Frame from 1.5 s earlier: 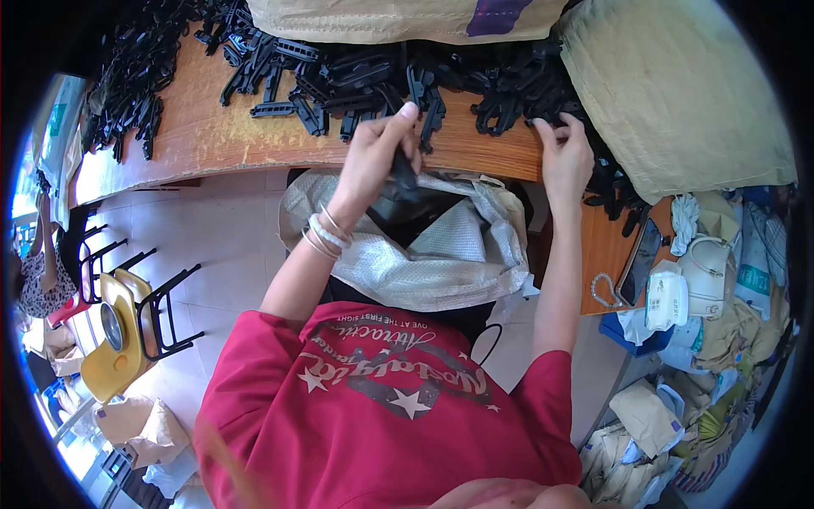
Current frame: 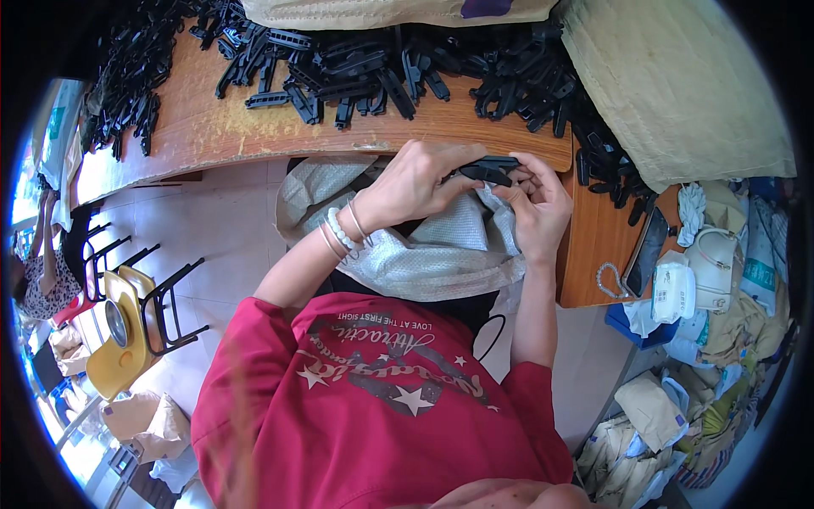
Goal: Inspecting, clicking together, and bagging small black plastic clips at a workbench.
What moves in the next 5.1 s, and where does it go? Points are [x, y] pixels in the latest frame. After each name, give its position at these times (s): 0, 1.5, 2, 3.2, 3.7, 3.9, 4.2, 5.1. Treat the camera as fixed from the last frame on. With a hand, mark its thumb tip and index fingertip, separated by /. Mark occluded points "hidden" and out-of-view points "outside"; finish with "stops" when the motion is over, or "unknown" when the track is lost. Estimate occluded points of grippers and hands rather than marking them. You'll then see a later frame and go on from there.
long black clip body: hidden [496, 129] [486, 151] hidden hidden hidden hidden hidden
long black clip body: hidden hidden hidden [491, 95] [500, 132] [495, 137] [484, 145] hidden
short black clip lever: hidden [532, 131] [532, 131] [519, 145] [506, 148] [506, 151] [494, 158] hidden
left hand: [475, 188]/[484, 157] [477, 137]/[483, 116] [478, 172]/[484, 143] [483, 121]/[497, 106] [489, 142]/[498, 134] [495, 156]/[492, 147] [485, 174]/[487, 139] [468, 179]/[456, 165]
right hand: [498, 184]/[512, 155] [512, 155]/[514, 135] [500, 169]/[511, 135] [531, 150]/[530, 138] [518, 151]/[517, 139] [514, 158]/[518, 144] [506, 153]/[523, 125] [547, 122]/[548, 101]

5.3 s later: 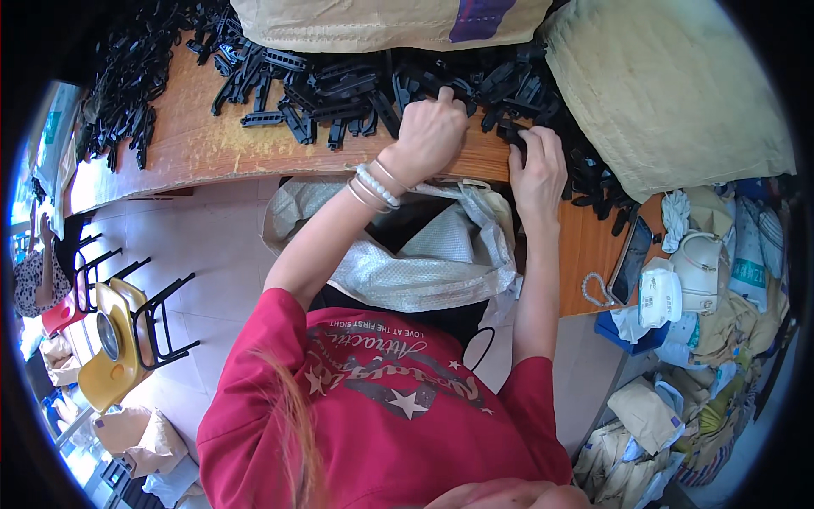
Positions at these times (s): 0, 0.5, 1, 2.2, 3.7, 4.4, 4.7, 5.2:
long black clip body: [455, 107] [470, 129] [491, 140] [450, 150] hidden hidden hidden hidden
short black clip lever: [513, 135] [543, 149] [499, 156] [458, 162] hidden hidden hidden hidden
long black clip body: hidden hidden hidden hidden [516, 101] [491, 146] [478, 159] [416, 225]
short black clip lever: hidden hidden hidden hidden [512, 156] [497, 158] [484, 169] [425, 230]
left hand: [465, 123]/[455, 113] [465, 133]/[459, 129] [488, 146]/[490, 134] [470, 109]/[457, 143] [514, 107]/[509, 87] [490, 143]/[492, 144] [473, 183]/[478, 155] [421, 242]/[411, 225]
right hand: [517, 148]/[524, 132] [531, 146]/[540, 139] [508, 159]/[502, 150] [530, 142]/[535, 136] [518, 164]/[521, 146] [497, 171]/[503, 148] [493, 173]/[510, 139] [507, 172]/[510, 154]

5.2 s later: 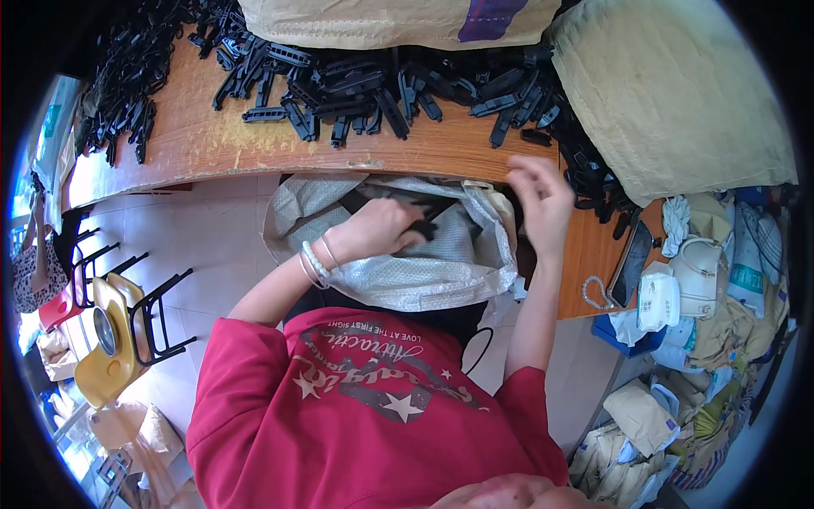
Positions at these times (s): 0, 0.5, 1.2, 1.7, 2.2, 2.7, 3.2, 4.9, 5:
long black clip body: hidden [501, 94] [487, 159] [459, 157] hidden hidden hidden hidden hidden
short black clip lever: [535, 137] [541, 141] [491, 173] [472, 166] hidden hidden hidden hidden hidden
long black clip body: hidden hidden [501, 125] [501, 125] [498, 131] [444, 158] [489, 155] hidden hidden
short black clip lever: hidden hidden hidden hidden [536, 130] [538, 141] [493, 171] hidden hidden
left hand: [421, 244]/[413, 226] [500, 115]/[492, 107] [489, 190]/[497, 158] [477, 138]/[464, 153] [484, 140]/[495, 130] [478, 136]/[468, 127] [485, 155]/[488, 160] [497, 182]/[529, 162] [503, 194]/[541, 177]
right hand: [510, 176]/[514, 158] [535, 152]/[540, 143] [500, 185]/[509, 169] [515, 156]/[516, 144] [533, 138]/[542, 135] [531, 139]/[540, 135] [503, 180]/[502, 161] [576, 178]/[593, 170] [582, 181]/[600, 176]

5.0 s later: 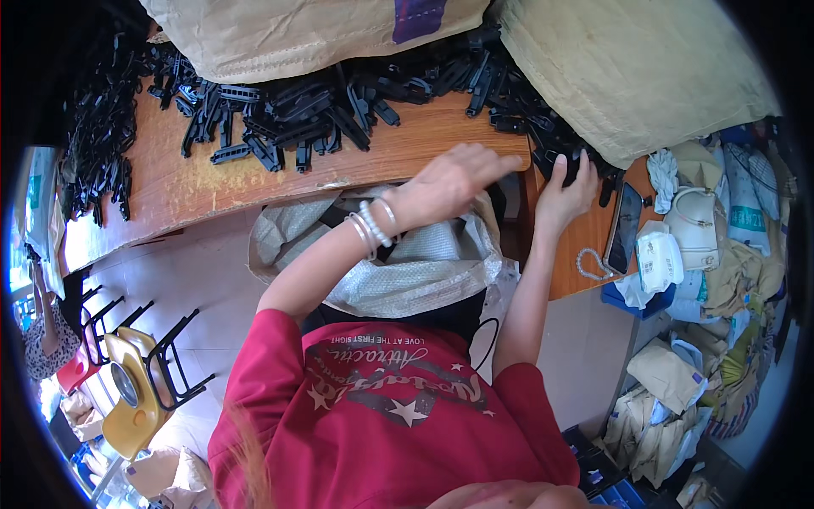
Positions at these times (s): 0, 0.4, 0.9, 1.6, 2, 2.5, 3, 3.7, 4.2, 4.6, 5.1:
long black clip body: [492, 164] [478, 155] [459, 145] [433, 159] [430, 162] [423, 176] [444, 185] [396, 225] hidden hidden hidden
handful of black clip levers: [563, 165] [542, 141] [473, 105] [470, 120] [470, 120] [470, 120] [470, 120] [470, 120] hidden hidden hidden
long black clip body: hidden hidden hidden hidden hidden hidden hidden hidden [415, 111] [409, 116] [418, 147]
left hand: [475, 183]/[509, 158] [478, 189]/[513, 173] [460, 155]/[470, 138] [433, 171]/[439, 154] [428, 170]/[434, 152] [421, 175]/[429, 179] [442, 213]/[447, 181] [433, 172]/[430, 159] [416, 120]/[417, 107] [414, 124]/[404, 112] [413, 160]/[402, 152]
right hand: [554, 153]/[572, 144] [529, 136]/[548, 124] [472, 86]/[470, 78] [497, 186]/[488, 186] [475, 165]/[478, 160] [514, 248]/[522, 241] [458, 200]/[472, 176] [523, 144]/[532, 137] [463, 154]/[461, 148] [523, 189]/[507, 177] [489, 178]/[482, 175]

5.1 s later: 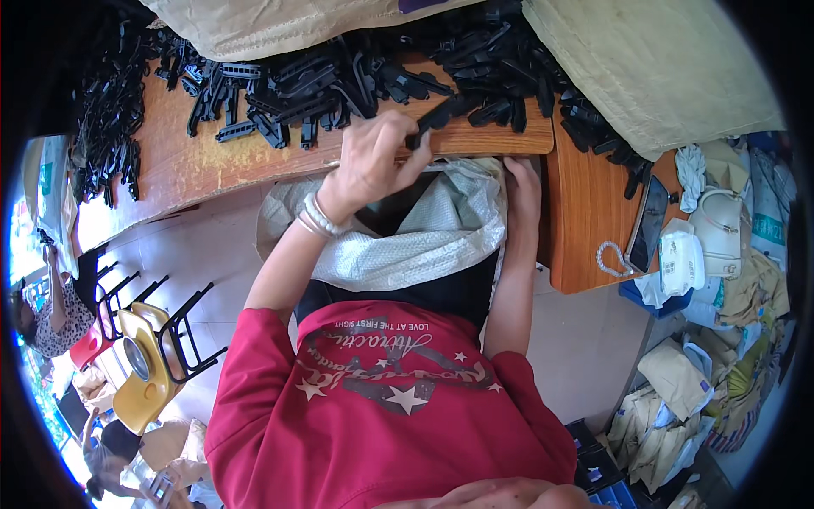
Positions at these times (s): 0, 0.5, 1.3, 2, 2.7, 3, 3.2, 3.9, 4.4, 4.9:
short black clip lever: hidden hidden hidden [488, 183] [437, 181] [444, 181] [442, 191] hidden hidden hidden
long black clip body: [430, 122] [444, 185] [432, 178] [418, 171] [430, 168] [434, 171] [434, 179] hidden hidden hidden
long black clip body: hidden hidden hidden hidden hidden hidden hidden [409, 70] [446, 150] [451, 160]
short black clip lever: hidden hidden hidden hidden hidden hidden hidden [488, 109] [462, 166] [462, 166]
left hand: [426, 137]/[412, 128] [430, 197]/[436, 177] [435, 176]/[431, 172] [408, 187]/[424, 177] [436, 199]/[435, 165] [440, 204]/[430, 163] [429, 206]/[432, 169] [405, 94]/[411, 73] [450, 132]/[457, 124] [446, 186]/[456, 149]
right hand: [510, 158]/[502, 154] [502, 157]/[495, 156] [467, 161]/[463, 155] [491, 187]/[489, 175] [450, 185]/[449, 168] [447, 190]/[450, 172] [441, 195]/[450, 157] [493, 117]/[490, 98] [469, 168]/[473, 157] [458, 171]/[471, 145]

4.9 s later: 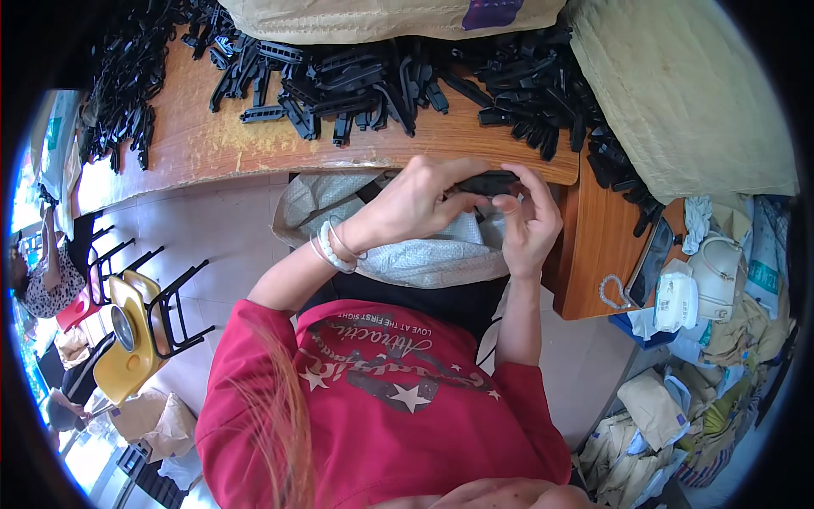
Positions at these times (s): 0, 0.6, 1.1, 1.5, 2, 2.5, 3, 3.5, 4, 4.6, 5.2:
long black clip body: [467, 90] [471, 86] [476, 105] [484, 166] [472, 185] [418, 221] hidden hidden hidden hidden hidden
short black clip lever: hidden [537, 126] [499, 160] [487, 184] [486, 189] hidden hidden hidden hidden hidden hidden
long black clip body: hidden hidden hidden hidden hidden hidden [377, 127] [431, 151] [435, 177] hidden hidden
short black clip lever: [497, 117] [497, 117] [497, 117] [497, 117] [497, 117] [498, 116] [474, 142] [435, 172] [446, 181] hidden hidden
long black clip body: hidden hidden hidden hidden hidden hidden hidden hidden hidden [399, 113] [443, 135]
short black clip lever: hidden hidden hidden hidden hidden hidden [494, 117] [494, 117] [494, 117] [481, 121] [449, 152]
left hand: [475, 204]/[489, 169] [479, 89]/[473, 74] [476, 99]/[478, 95] [483, 174]/[471, 180] [475, 213]/[475, 178] [410, 178]/[407, 169] [378, 144]/[368, 117] [414, 156]/[426, 141] [431, 197]/[439, 168] [396, 131]/[411, 113] [435, 139]/[438, 118]
right hand: [489, 191]/[505, 167] [530, 112]/[537, 104] [513, 161]/[509, 150] [498, 182]/[497, 171] [495, 186]/[500, 166] [500, 128]/[502, 110] [473, 147]/[479, 124] [445, 180]/[449, 168] [445, 190]/[456, 163] [486, 131]/[486, 123] [460, 162]/[459, 142]

